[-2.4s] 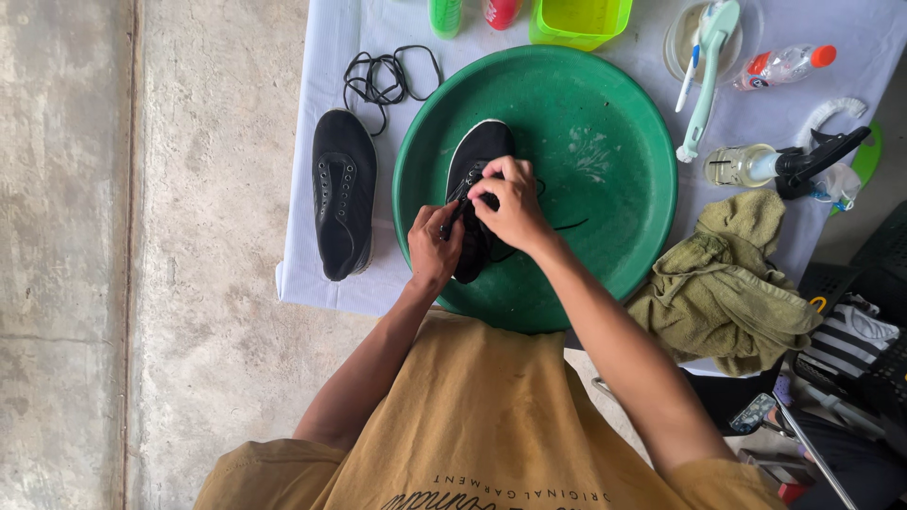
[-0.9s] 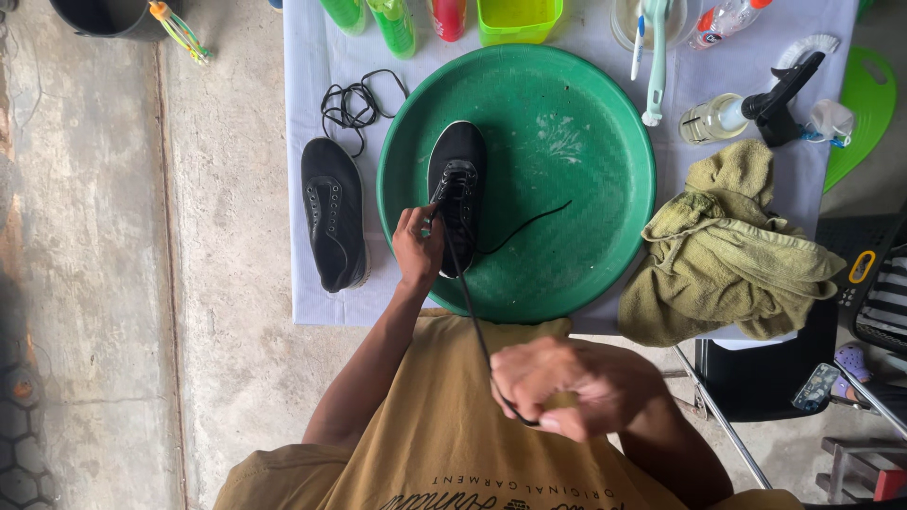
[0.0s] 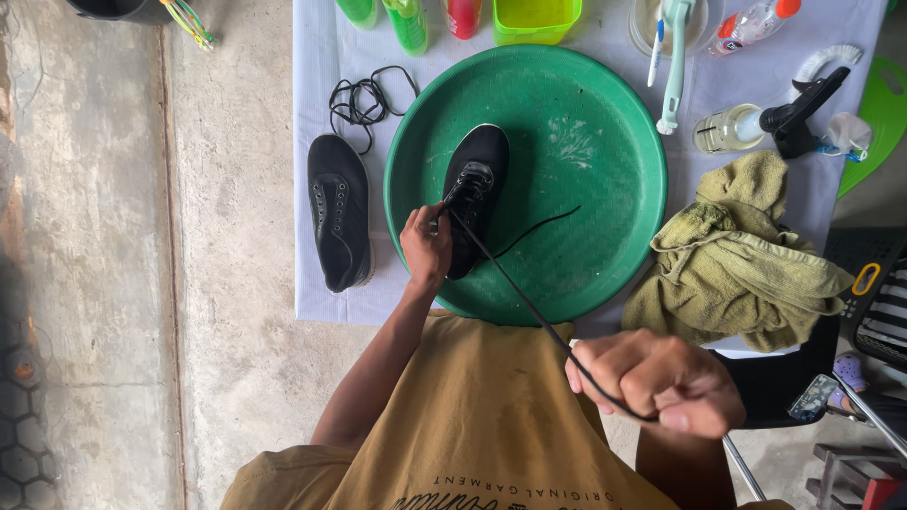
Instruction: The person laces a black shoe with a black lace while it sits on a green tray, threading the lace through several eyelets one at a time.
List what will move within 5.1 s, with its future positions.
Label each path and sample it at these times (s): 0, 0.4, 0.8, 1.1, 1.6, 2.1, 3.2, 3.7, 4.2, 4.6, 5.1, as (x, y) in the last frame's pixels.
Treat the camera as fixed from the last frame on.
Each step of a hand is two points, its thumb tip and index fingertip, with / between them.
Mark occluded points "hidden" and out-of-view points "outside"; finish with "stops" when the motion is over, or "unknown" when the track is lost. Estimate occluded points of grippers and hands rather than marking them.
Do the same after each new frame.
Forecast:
black shoelace: (522, 295) (523, 232) (530, 232) (513, 252) (487, 261) (476, 211) (509, 232) (525, 256) (543, 271) (554, 256) (549, 250)
left hand: (444, 214)/(442, 202) (444, 211)/(440, 200) (458, 227)/(451, 209) (469, 225)/(459, 237) (470, 232)/(463, 240) (464, 222)/(457, 191) (452, 220)/(442, 202) (457, 235)/(433, 209) (517, 270)/(526, 253) (515, 271)/(514, 243) (504, 245)/(501, 236)
right hand: (677, 429)/(674, 415) (563, 311)/(572, 309) (489, 258)/(499, 246) (476, 272)/(478, 257) (485, 231)/(488, 230) (472, 215)/(476, 220) (551, 265)/(557, 275) (583, 323)/(595, 320) (599, 318)/(600, 307) (666, 252)/(661, 241) (676, 223)/(672, 213)

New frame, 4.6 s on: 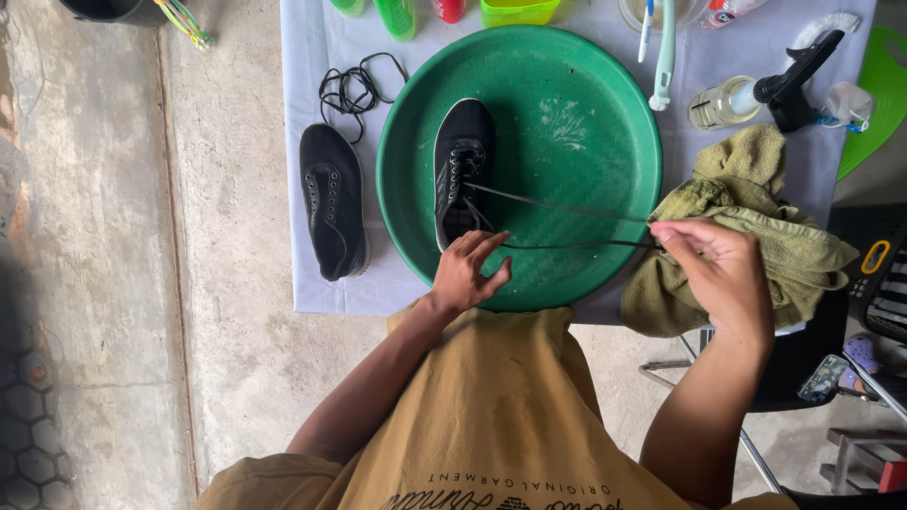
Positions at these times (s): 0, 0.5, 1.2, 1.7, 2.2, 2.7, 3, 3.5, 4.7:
black shoelace: (546, 245) (540, 239) (550, 180) (527, 176) (524, 221) (486, 192) (483, 214) (481, 194) (480, 203)
left hand: (509, 263)/(507, 235) (497, 236)/(494, 228) (468, 221)/(463, 229) (473, 224)/(465, 212) (479, 219)/(479, 203) (477, 221)/(481, 203) (473, 208)/(484, 216) (474, 209)/(471, 202) (476, 209)/(472, 206)
right hand: (659, 237)/(653, 226) (667, 207)/(663, 197) (503, 183)/(507, 188) (635, 139)/(628, 135) (574, 164)/(561, 174) (498, 190)/(501, 187) (488, 226)/(488, 226) (492, 189)/(493, 189) (488, 216)/(493, 201)

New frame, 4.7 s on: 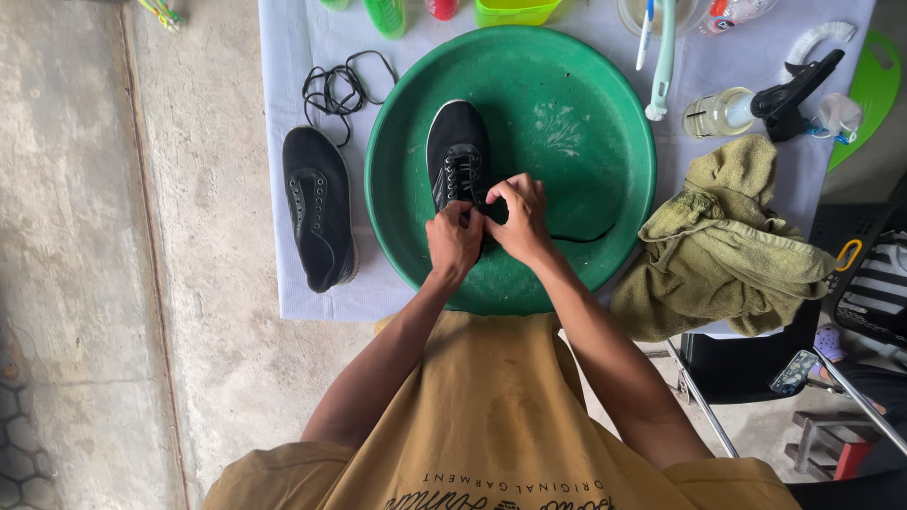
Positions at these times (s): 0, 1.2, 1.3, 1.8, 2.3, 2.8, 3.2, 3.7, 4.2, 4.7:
black canvas shoe: (458, 174) (459, 200) (461, 198) (481, 237) (466, 226) (489, 204) (499, 213) (498, 213) (484, 211) (486, 203)
black shoelace: (479, 203) (501, 267) (503, 268) (508, 293) (522, 284) (529, 272) (542, 260) (530, 250) (491, 227) (471, 226)
left hand: (475, 209)/(471, 205) (488, 244)/(496, 226) (488, 243)/(490, 219) (481, 233)/(477, 203) (481, 255)/(453, 229) (457, 240)/(438, 217) (481, 266)/(477, 262) (473, 242)/(474, 224) (457, 230)/(455, 220) (458, 229)/(460, 225)
right hand: (487, 215)/(493, 201) (503, 267)/(512, 277) (502, 279)/(512, 292) (505, 346)/(522, 359) (551, 325)/(566, 343) (591, 307)/(587, 316) (609, 260)/(604, 254) (603, 232)/(604, 214) (497, 234)/(499, 227) (469, 231)/(471, 228)

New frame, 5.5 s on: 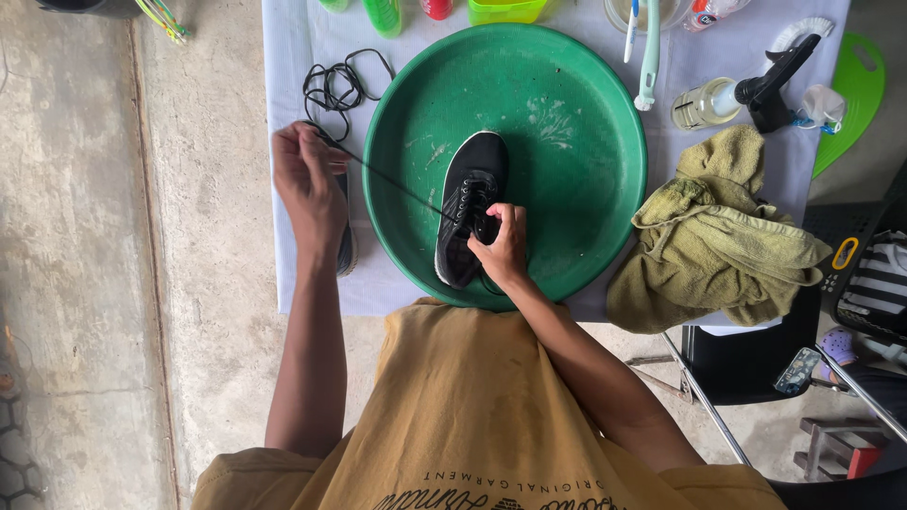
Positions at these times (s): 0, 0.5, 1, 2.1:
black shoelace: (401, 186) (482, 244) (545, 205) (460, 248)
left hand: (314, 134)/(324, 136) (455, 229)/(441, 191) (442, 215)/(435, 200) (406, 177)/(412, 173)
right hand: (472, 234)/(491, 211) (499, 254)/(508, 261) (701, 196)/(686, 201) (504, 226)/(503, 218)

